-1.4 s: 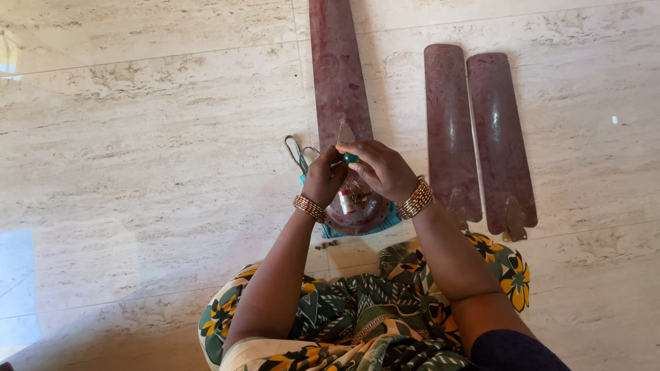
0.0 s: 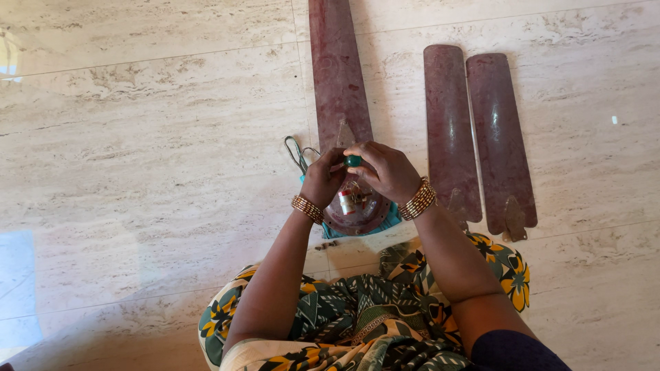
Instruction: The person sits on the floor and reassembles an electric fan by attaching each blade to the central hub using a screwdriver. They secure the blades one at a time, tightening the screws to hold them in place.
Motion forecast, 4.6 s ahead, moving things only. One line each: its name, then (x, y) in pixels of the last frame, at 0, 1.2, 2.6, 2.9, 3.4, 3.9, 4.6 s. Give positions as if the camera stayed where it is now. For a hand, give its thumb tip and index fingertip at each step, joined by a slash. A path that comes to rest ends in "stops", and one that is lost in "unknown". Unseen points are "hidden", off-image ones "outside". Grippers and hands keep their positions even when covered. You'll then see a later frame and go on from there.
right hand: (351, 169)/(348, 150) (351, 173)/(347, 155) (342, 163)/(343, 142) (338, 166)/(351, 144) (350, 160)/(352, 139) (357, 158)/(351, 143) (364, 165)/(352, 152)

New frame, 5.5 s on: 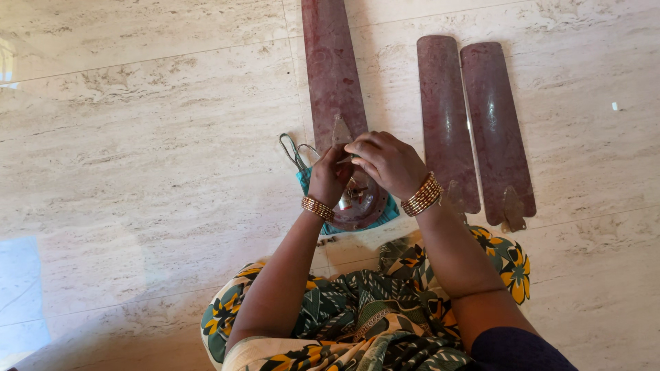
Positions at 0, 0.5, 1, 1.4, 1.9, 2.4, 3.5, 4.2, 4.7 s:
green-handled screwdriver: (354, 157) (355, 157) (357, 156) (360, 149) (365, 143) (361, 150) (359, 157) (359, 147) (363, 145)
right hand: (352, 163)/(348, 147) (360, 160)/(348, 147) (366, 159)/(351, 150) (360, 145)/(357, 130) (350, 149)/(350, 135) (350, 153)/(352, 138) (365, 158)/(352, 149) (364, 143)/(354, 130) (357, 139)/(364, 124)

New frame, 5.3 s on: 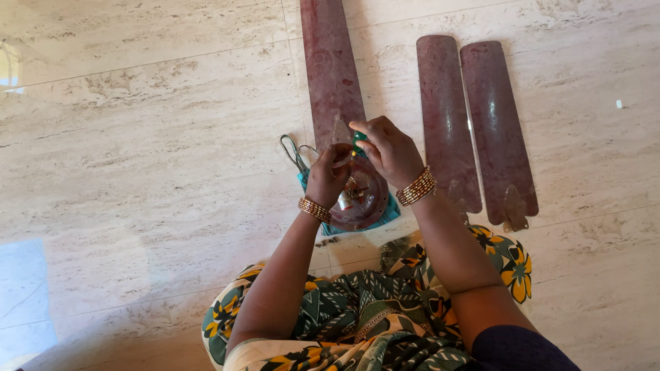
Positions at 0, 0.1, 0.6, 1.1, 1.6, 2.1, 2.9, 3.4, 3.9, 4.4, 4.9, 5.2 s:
right hand: (359, 140)/(354, 121) (355, 142)/(358, 124) (362, 142)/(353, 117) (356, 144)/(355, 125) (361, 146)/(349, 134) (363, 143)/(355, 131) (366, 145)/(358, 135) (367, 146)/(359, 136) (365, 146)/(359, 136) (366, 146)/(359, 136) (363, 146)/(357, 132) (356, 143)/(360, 126)

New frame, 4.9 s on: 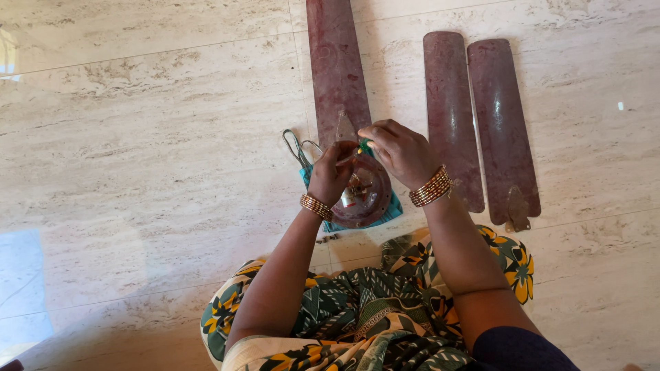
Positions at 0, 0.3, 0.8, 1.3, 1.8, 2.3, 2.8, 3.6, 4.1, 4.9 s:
green-handled screwdriver: (364, 145) (366, 142) (372, 141) (529, 165) (459, 243) (416, 217) (505, 203) (523, 259) (511, 242) (511, 241)
left hand: (353, 161)/(353, 144) (352, 160)/(352, 144) (350, 160)/(348, 144) (337, 164)/(334, 150) (330, 215)/(324, 201) (365, 252)/(359, 232) (368, 244)/(364, 227) (371, 279)/(368, 258) (375, 291)/(388, 272) (371, 274)/(373, 257)
right hand: (368, 144)/(363, 130) (361, 141)/(366, 124) (355, 144)/(381, 135) (559, 153)/(559, 138) (397, 247)/(396, 230) (370, 217)/(364, 202) (441, 180)/(448, 173) (473, 227)/(476, 224) (454, 212)/(455, 206) (461, 211)/(460, 202)

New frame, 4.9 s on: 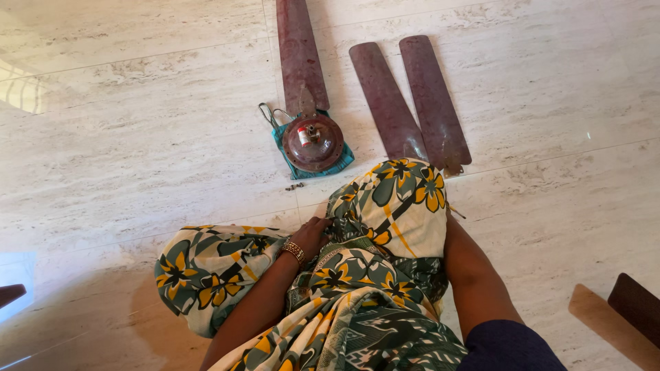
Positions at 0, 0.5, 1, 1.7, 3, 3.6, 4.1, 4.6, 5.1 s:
green-handled screwdriver: (455, 211) hidden hidden hidden (333, 171) (348, 121) hidden hidden hidden
maroon fan blade: (387, 103) (385, 112) (382, 112) (388, 113) (229, 182) (212, 211) (212, 210) (219, 217) (221, 216)
maroon fan blade: (434, 102) (434, 102) (434, 102) (434, 102) (434, 102) (434, 102) (446, 106) (452, 108) (413, 109)
left hand: (328, 239)/(330, 224) (332, 236)/(333, 224) (329, 236)/(329, 226) (326, 234)/(327, 227) (285, 206)/(273, 153) (280, 216)/(269, 162) (281, 216)/(267, 162) (283, 218)/(267, 164) (285, 219)/(270, 166)
right hand: (407, 189)/(408, 185) (418, 182)/(418, 176) (421, 172)/(420, 164) (426, 162)/(418, 157) (316, 158)/(314, 152) (347, 125)/(346, 120) (466, 169)/(471, 152) (454, 168)/(461, 143) (434, 167)/(425, 149)

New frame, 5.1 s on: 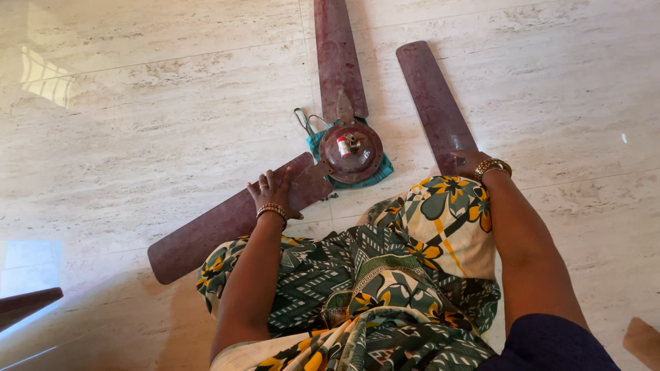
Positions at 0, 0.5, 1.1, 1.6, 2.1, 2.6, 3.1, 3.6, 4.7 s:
green-handled screwdriver: hidden (370, 169) (360, 194) (347, 194) stops
right hand: (458, 171)/(449, 152) (378, 168)/(377, 155) (342, 195)/(339, 191) (337, 207)/(329, 197) (351, 193)/(351, 190) (325, 213)/(318, 202) (330, 209)/(327, 201) (339, 196)/(339, 189) (355, 188)/(356, 189)

